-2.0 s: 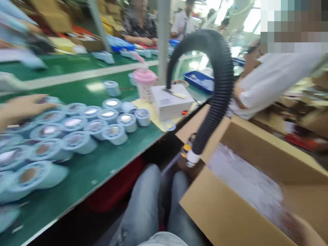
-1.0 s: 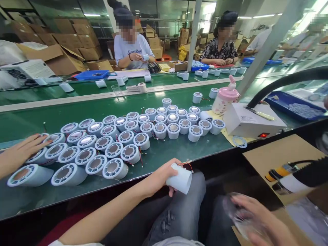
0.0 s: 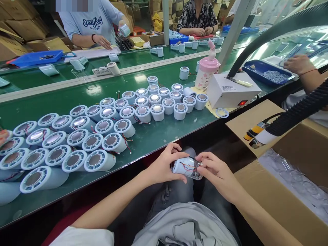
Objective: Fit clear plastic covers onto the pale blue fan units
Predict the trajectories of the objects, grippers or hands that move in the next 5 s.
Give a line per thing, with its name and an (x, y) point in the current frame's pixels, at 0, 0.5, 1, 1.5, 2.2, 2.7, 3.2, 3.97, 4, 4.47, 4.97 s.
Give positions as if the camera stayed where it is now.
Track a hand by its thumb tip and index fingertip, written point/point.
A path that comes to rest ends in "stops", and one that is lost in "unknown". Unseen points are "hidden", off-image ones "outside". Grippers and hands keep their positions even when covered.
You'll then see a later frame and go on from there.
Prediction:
pale blue fan unit: (184, 167) (190, 167) (192, 171) (188, 167) (191, 175) (193, 178) (193, 179) (194, 182) (194, 182) (194, 180) (193, 179)
clear plastic cover: (195, 171) (199, 168) (201, 172) (196, 169) (198, 175) (199, 178) (200, 179) (201, 183) stops
left hand: (189, 187)/(190, 158) (192, 180)/(192, 156) (195, 188)/(195, 158) (190, 181)/(190, 157) (188, 200)/(194, 160) (188, 202)/(197, 162) (188, 200)/(198, 164) (188, 207)/(198, 166) (188, 207)/(198, 166) (190, 202)/(197, 166) (190, 201)/(195, 162)
right hand: (197, 167)/(199, 177) (199, 183)/(194, 167) (197, 177)/(202, 178) (199, 181)/(195, 167) (202, 184)/(198, 166) (204, 170)/(199, 166) (204, 166)/(199, 170) (206, 165)/(197, 178) (206, 164)/(196, 179) (202, 165)/(197, 194) (202, 192)/(198, 170)

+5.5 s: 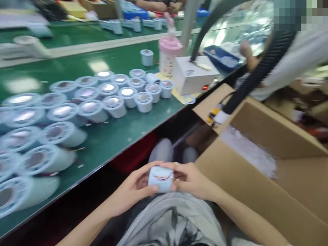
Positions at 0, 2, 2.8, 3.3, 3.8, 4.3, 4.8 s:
pale blue fan unit: (63, 135) (131, 152) (161, 169) (163, 169) (166, 172) stops
clear plastic cover: hidden (187, 165) (173, 169) (174, 167) (174, 171) stops
left hand: (158, 190)/(163, 164) (138, 157)/(134, 139) (169, 189)/(169, 157) (166, 185)/(166, 152) (166, 196)/(170, 154) (167, 196)/(171, 156) (165, 197)/(172, 158)
right hand: (166, 193)/(158, 170) (192, 167)/(181, 154) (172, 164)/(176, 174) (177, 177)/(171, 164) (179, 173)/(174, 159) (178, 159)/(175, 159) (176, 153)/(173, 169)

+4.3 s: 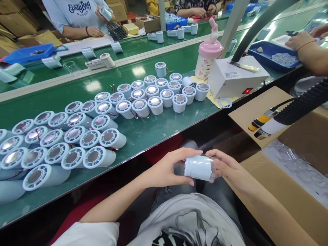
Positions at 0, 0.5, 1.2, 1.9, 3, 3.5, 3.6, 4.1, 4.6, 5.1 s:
pale blue fan unit: (113, 139) (113, 139) (113, 139) (113, 139) (113, 139) (130, 138) (130, 135) (183, 164) (185, 171) (194, 165)
clear plastic cover: hidden hidden hidden hidden hidden hidden hidden (209, 163) (203, 158) (206, 168)
left hand: (197, 189)/(204, 153) (195, 190)/(206, 156) (199, 178)/(200, 149) (195, 169)/(196, 152) (128, 103)/(111, 111) (136, 142)/(140, 130) (143, 138)/(132, 132) (184, 148)/(189, 156) (196, 167)/(199, 167) (199, 185)/(203, 154)
right hand: (211, 159)/(205, 158) (208, 152)/(202, 167) (213, 172)/(207, 165) (213, 168)/(202, 155) unknown

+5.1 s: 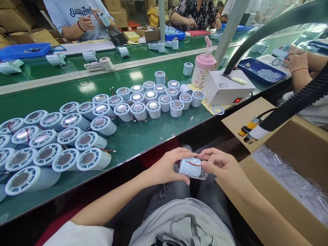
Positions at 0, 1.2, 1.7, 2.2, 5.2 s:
pale blue fan unit: (190, 167) (197, 176) (197, 176) (198, 176) hidden
clear plastic cover: (201, 171) (204, 177) (204, 177) (205, 177) hidden
pale blue fan unit: (93, 159) (93, 159) (93, 159) (93, 159) (126, 167)
left hand: (194, 187)/(198, 158) (193, 198)/(202, 160) (193, 196)/(201, 160) (191, 199)/(203, 163) (119, 165)/(120, 158)
right hand: (201, 162)/(208, 173) (209, 179)/(203, 165) (208, 165)/(202, 168) (203, 160)/(198, 182) unknown

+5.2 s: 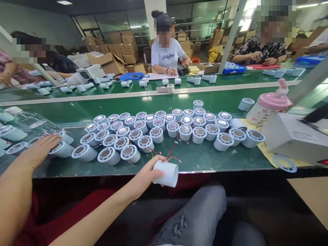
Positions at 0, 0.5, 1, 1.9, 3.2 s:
pale blue fan unit: (166, 174) (218, 214) (223, 202) (236, 212) (240, 223)
clear plastic cover: hidden (240, 215) (237, 213) (246, 222) (248, 232)
left hand: (166, 171)/(166, 164) (231, 208)/(229, 215) (230, 233)/(232, 199) (232, 234)/(237, 193) outside/(248, 209)

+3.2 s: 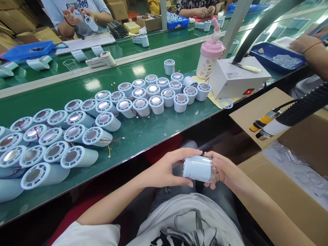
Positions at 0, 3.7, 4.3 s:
pale blue fan unit: (97, 137) (163, 166) (189, 157)
clear plastic cover: hidden (206, 175) (202, 163)
left hand: (195, 192)/(203, 154) (164, 146)/(170, 155) (198, 174)/(197, 147)
right hand: (210, 157)/(204, 161) (206, 184)/(199, 166) (204, 159)/(205, 168)

